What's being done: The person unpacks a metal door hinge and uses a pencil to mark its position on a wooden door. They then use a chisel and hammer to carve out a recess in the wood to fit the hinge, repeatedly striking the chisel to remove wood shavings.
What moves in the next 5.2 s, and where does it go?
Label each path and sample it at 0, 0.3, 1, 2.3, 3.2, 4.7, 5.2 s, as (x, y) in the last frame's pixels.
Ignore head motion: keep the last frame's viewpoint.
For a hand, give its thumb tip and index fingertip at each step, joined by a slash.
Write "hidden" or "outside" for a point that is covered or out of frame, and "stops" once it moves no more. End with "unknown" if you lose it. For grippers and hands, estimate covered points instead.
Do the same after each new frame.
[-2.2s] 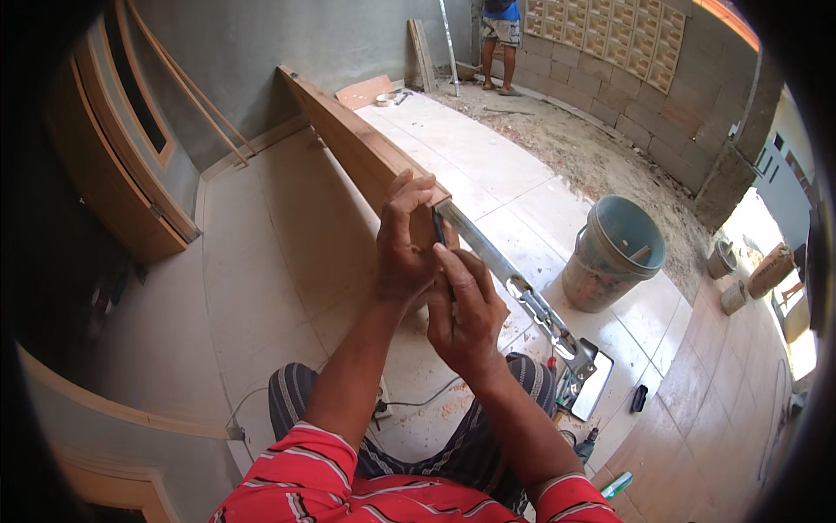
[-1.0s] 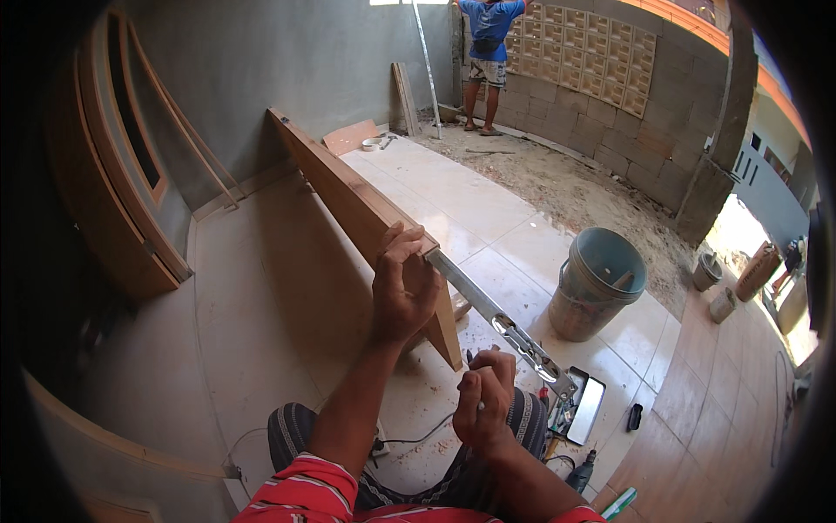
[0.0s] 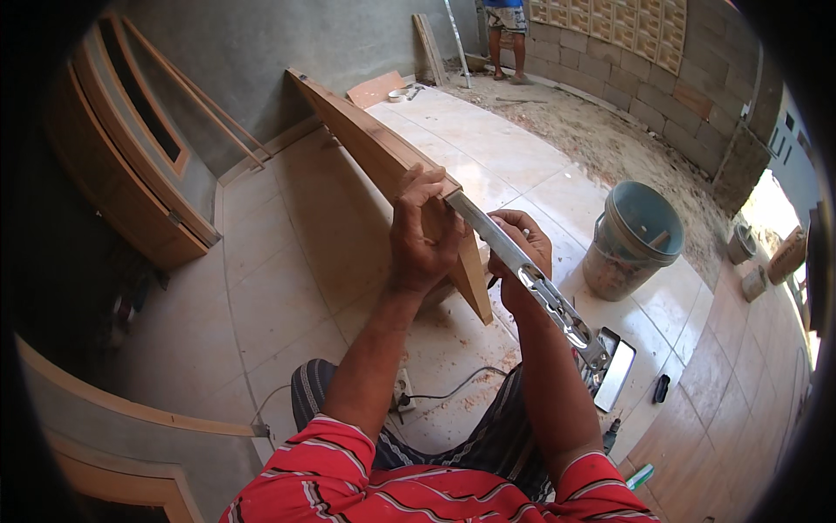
black marking pen: (494, 280) (502, 281) (525, 285) (521, 277) (468, 228) (477, 235) (475, 231)
left hand: (459, 210)/(440, 187) (459, 210)/(441, 187) (458, 205)/(441, 185) (460, 205)/(440, 187) (464, 210)/(440, 187) (437, 183)/(463, 179) (437, 187)/(466, 180)
right hand: (497, 219)/(491, 215) (565, 223)/(545, 228) (488, 211)/(478, 214) (477, 199)/(469, 196) (457, 215)/(460, 200) (453, 206)/(454, 199) (448, 209)/(456, 198)

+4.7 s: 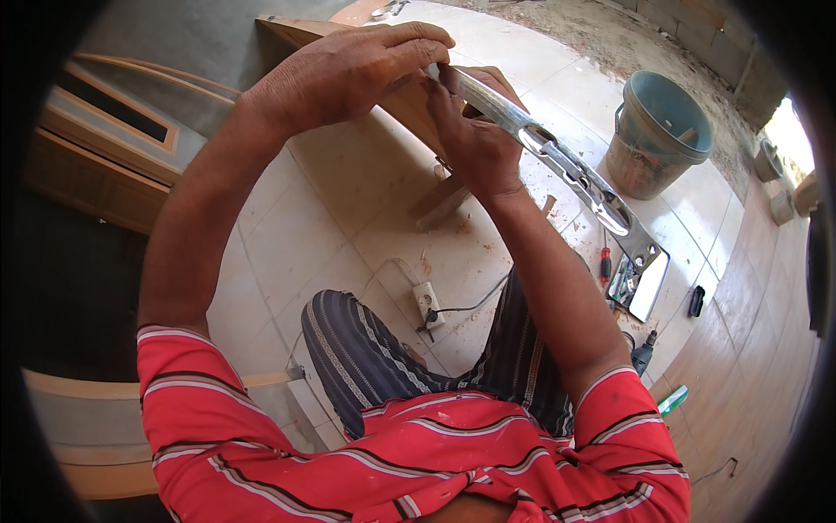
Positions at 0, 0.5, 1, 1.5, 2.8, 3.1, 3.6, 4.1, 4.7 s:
long silver metal door hinge (bolt plate): (546, 146) (546, 138) (554, 142) (558, 143) (567, 143) (567, 142) (504, 154) (430, 186) (421, 189)
black marking pen: (470, 111) (470, 110) (481, 149) (478, 114) (475, 127) (476, 126) (495, 175) (470, 114) (456, 112)
white pen cap: hidden hidden hidden (528, 155) (513, 166) (513, 162) hidden hidden hidden
left hand: (410, 61)/(440, 51) (412, 65)/(445, 52) (424, 72)/(449, 70) (419, 68)/(453, 60) (425, 68)/(453, 64) (423, 67)/(447, 60) (408, 69)/(442, 54) (395, 75)/(429, 57) (396, 73)/(427, 57)
right hand: (434, 82)/(433, 74) (431, 89)/(439, 76) (545, 118)/(525, 103) (485, 127)/(479, 112) (476, 139)/(473, 116) (477, 137)/(473, 118) (469, 160)/(475, 130) (456, 168)/(469, 129) (440, 170)/(457, 127)

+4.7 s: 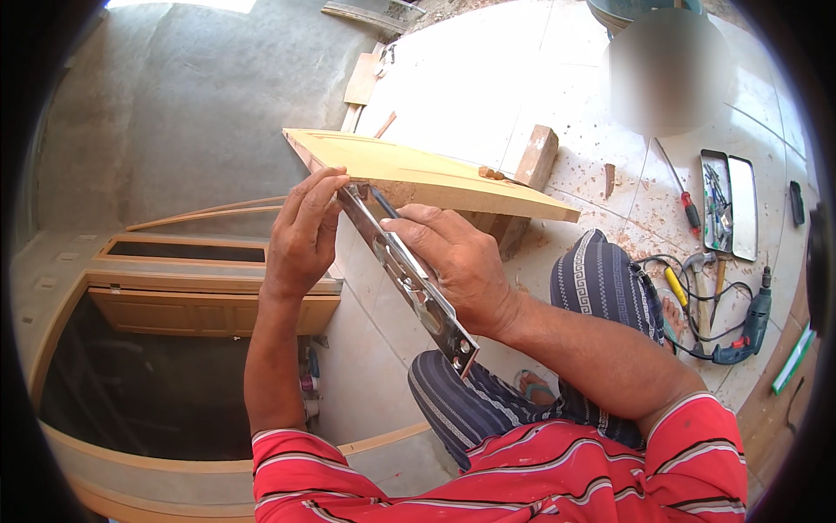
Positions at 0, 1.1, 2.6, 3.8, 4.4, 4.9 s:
long silver metal door hinge (bolt plate): (408, 277) (406, 278) (690, 257) (670, 210) (655, 223) (655, 223)
black marking pen: (388, 208) (382, 218) hidden hidden (667, 206) (612, 289)
left hand: (337, 200)/(344, 175) (337, 201)/(344, 176) (393, 330)/(390, 324) (404, 350)/(412, 349) (452, 329)/(439, 313) (581, 339)/(565, 316)
right hand: (405, 261)/(393, 222) (404, 269)/(390, 235) (698, 310)/(699, 274) (673, 236)/(671, 217) (666, 219)/(666, 188) (580, 317)/(583, 280)

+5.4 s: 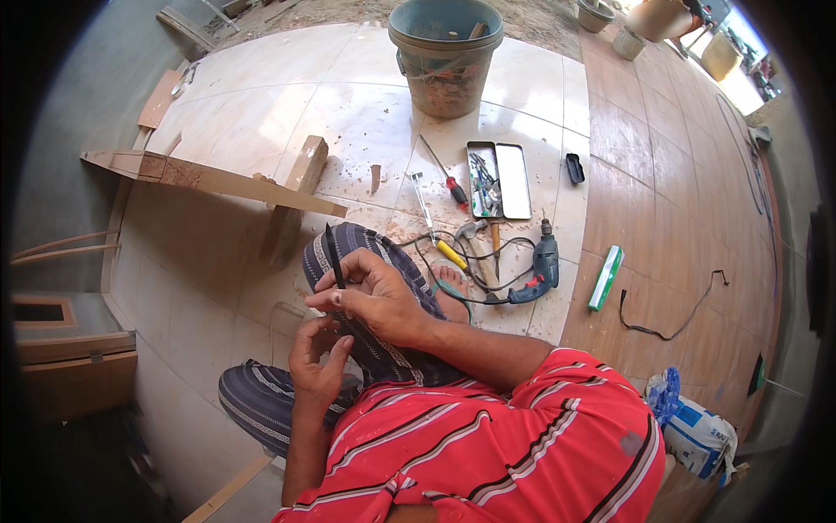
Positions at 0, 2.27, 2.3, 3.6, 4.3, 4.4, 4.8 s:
black marking pen: (336, 264) (487, 175) (489, 179) (365, 236) (335, 284) (322, 299) (313, 308)
white pen cap: hidden hidden hidden (319, 265) (282, 285) (279, 289) (283, 301)
left hand: (346, 339)/(330, 318) (324, 325)/(316, 313) (320, 332)/(314, 322) (324, 283)/(309, 257) (281, 296)/(279, 285) (275, 297)/(274, 285) (278, 305)/(277, 299)
right hand: (336, 293)/(334, 276) (469, 184)/(468, 182) (471, 190)/(469, 188) (332, 259)/(327, 249) (335, 301)/(321, 279) (336, 310)/(324, 293) (330, 315)/(318, 305)

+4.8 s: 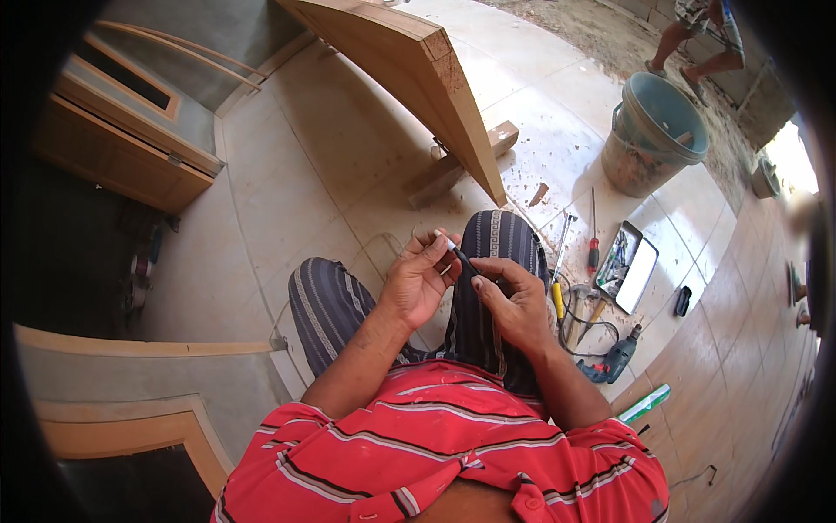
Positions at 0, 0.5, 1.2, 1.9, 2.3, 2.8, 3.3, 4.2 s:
black marking pen: (468, 265) (455, 276) (619, 262) hidden hidden hidden hidden hidden
yellow-handled chisel: (558, 302) (558, 302) (558, 302) (559, 295) (565, 291) (653, 249) (313, 256) (263, 263)
left hand: (437, 241)/(438, 235) (441, 266)/(441, 251) (402, 292)/(402, 284) (424, 298)/(422, 294) (422, 294)/(420, 290) (461, 265)/(454, 231) (359, 229)/(353, 193) (276, 254)/(270, 240)
right hand: (479, 282)/(473, 266) (461, 290)/(465, 289) (617, 273)/(619, 267) (561, 300)/(565, 296) (558, 296)/(567, 293) (621, 265)/(637, 240) (583, 222)/(593, 210) (587, 290)/(588, 291)

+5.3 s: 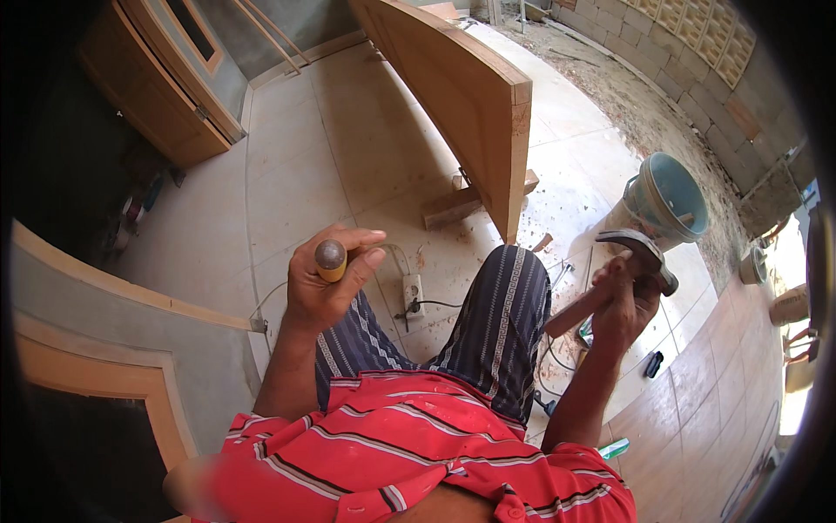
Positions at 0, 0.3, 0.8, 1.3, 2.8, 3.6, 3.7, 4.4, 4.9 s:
yellow-handled chisel: (332, 263) (384, 235) (344, 169) (336, 200) (302, 294) (222, 254) (210, 264) (282, 155) (289, 84)
wooden-handled claw hammer: (623, 268) (460, 251) (376, 178) (361, 195) (325, 288) (534, 314) (584, 297) (410, 381) (369, 305)
left hand: (372, 256)/(374, 235) (441, 262)/(434, 210) (376, 187)/(363, 181) (349, 203)/(335, 206) (315, 293)/(306, 281) (208, 268)/(231, 264) (194, 277)/(210, 274) (274, 140)/(278, 144) (279, 81)/(282, 86)
right hand: (620, 263)/(629, 255) (448, 271)/(461, 245) (416, 245)/(434, 223) (449, 380)/(460, 369) (379, 327)/(405, 310) (507, 292)/(501, 312) (574, 277)/(571, 297) (376, 351)/(379, 364) (353, 295)/(362, 312)

